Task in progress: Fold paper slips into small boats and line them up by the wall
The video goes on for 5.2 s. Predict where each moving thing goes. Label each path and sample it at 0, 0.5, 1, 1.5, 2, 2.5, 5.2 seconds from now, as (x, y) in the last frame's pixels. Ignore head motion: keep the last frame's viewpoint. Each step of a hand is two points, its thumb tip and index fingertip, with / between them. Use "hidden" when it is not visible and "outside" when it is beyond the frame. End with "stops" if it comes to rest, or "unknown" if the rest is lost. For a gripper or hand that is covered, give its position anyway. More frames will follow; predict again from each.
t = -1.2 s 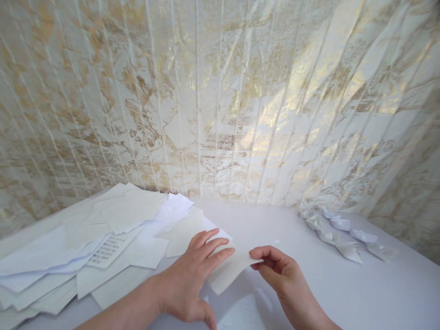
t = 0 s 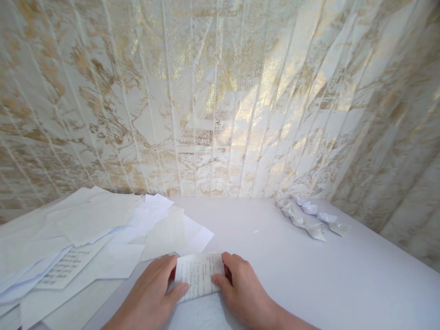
left hand: (181, 281)/(182, 278) (194, 314)/(207, 290) (192, 312)/(208, 292) (189, 307)/(206, 287) (189, 307)/(207, 286) (189, 309)/(205, 287) (171, 303)/(170, 323)
right hand: (220, 276)/(221, 280) (220, 275)/(222, 279) (219, 274)/(220, 276) (218, 272)/(220, 277) (218, 271)/(220, 278) (218, 271)/(220, 278) (237, 282)/(227, 296)

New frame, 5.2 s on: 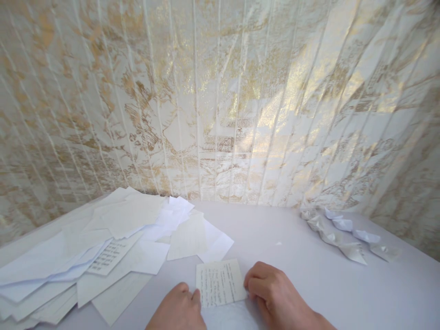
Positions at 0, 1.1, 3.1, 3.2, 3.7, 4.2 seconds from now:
cream paper slip with handwriting: (220, 282) (233, 295) (231, 289) (231, 289) (232, 289) (235, 291)
left hand: (195, 307)/(194, 327) (215, 301)/(217, 312) (218, 322)/(237, 303) (218, 323)/(237, 304) (224, 319)/(237, 300) (228, 319)/(238, 304)
right hand: (261, 296)/(251, 310) (259, 309)/(243, 314) (247, 292)/(243, 296) (247, 291)/(242, 295) (248, 296)/(242, 268) (252, 282)/(242, 284)

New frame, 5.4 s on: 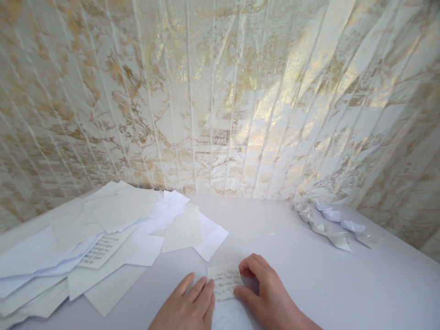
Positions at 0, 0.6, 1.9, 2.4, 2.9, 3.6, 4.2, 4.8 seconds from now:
cream paper slip with handwriting: (225, 281) (222, 284) (219, 268) (218, 269) stops
right hand: (244, 288)/(242, 281) (236, 292)/(234, 305) (230, 282)/(232, 291) (230, 282)/(232, 290) (230, 281)/(232, 289) (234, 279)/(234, 286) (228, 280)/(233, 284) (229, 281)/(234, 284)

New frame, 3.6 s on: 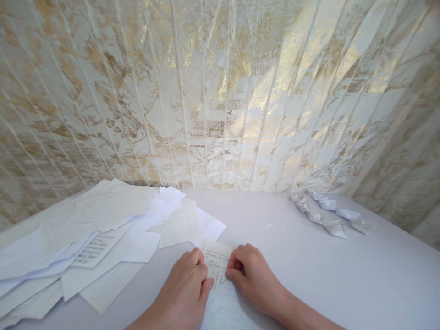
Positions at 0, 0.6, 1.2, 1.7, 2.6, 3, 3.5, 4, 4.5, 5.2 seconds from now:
cream paper slip with handwriting: (217, 262) (216, 263) (216, 265) (214, 267) (210, 285) (222, 276) (219, 277) (217, 272) stops
right hand: (232, 271)/(232, 278) (226, 272)/(231, 276) (227, 272)/(232, 275) (232, 273)/(226, 248) (232, 269)/(225, 278) (234, 270)/(231, 276) (228, 317)/(226, 296) (232, 289)/(230, 293) (234, 286)/(233, 291) (238, 282)/(234, 288)

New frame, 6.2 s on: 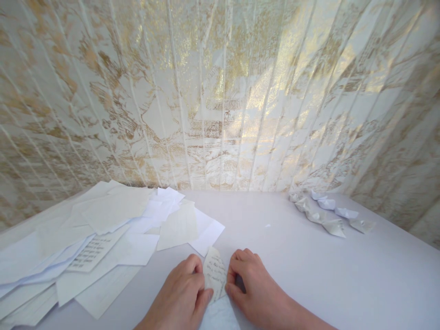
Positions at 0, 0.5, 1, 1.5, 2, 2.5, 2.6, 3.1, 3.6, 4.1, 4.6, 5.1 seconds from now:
cream paper slip with handwriting: (215, 275) (214, 275) (216, 274) (213, 280) (211, 280) (218, 276) (216, 279) (215, 281) (212, 288) (213, 296) stops
right hand: (236, 285)/(233, 292) (232, 282)/(228, 283) (235, 285)/(229, 286) (235, 286)/(231, 287) (234, 286)/(230, 287) (236, 288)/(227, 290) (229, 296)/(223, 302) (231, 287)/(224, 294) (220, 329)/(222, 308) (226, 319)/(222, 305) stops

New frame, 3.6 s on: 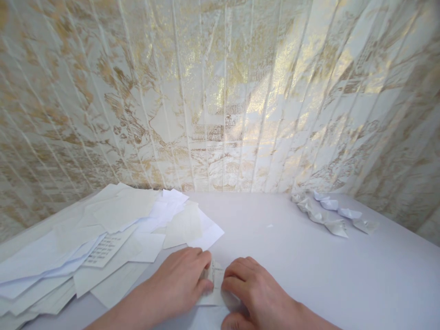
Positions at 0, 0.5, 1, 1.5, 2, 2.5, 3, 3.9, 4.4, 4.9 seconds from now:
left hand: (208, 286)/(207, 278) (195, 308)/(214, 301) (183, 316)/(215, 303) (188, 308)/(213, 303) (206, 298)/(219, 290) (199, 293)/(212, 295) (195, 284)/(191, 298) (199, 295)/(222, 281) (196, 298)/(207, 291) unknown
right hand: (224, 322)/(226, 303) (230, 313)/(226, 300) (230, 312)/(226, 300) (231, 311)/(225, 299) (228, 305)/(225, 300) (228, 295)/(220, 300) (230, 279)/(230, 290) (230, 278)/(234, 283) (238, 280)/(239, 283) (239, 280)/(235, 283)

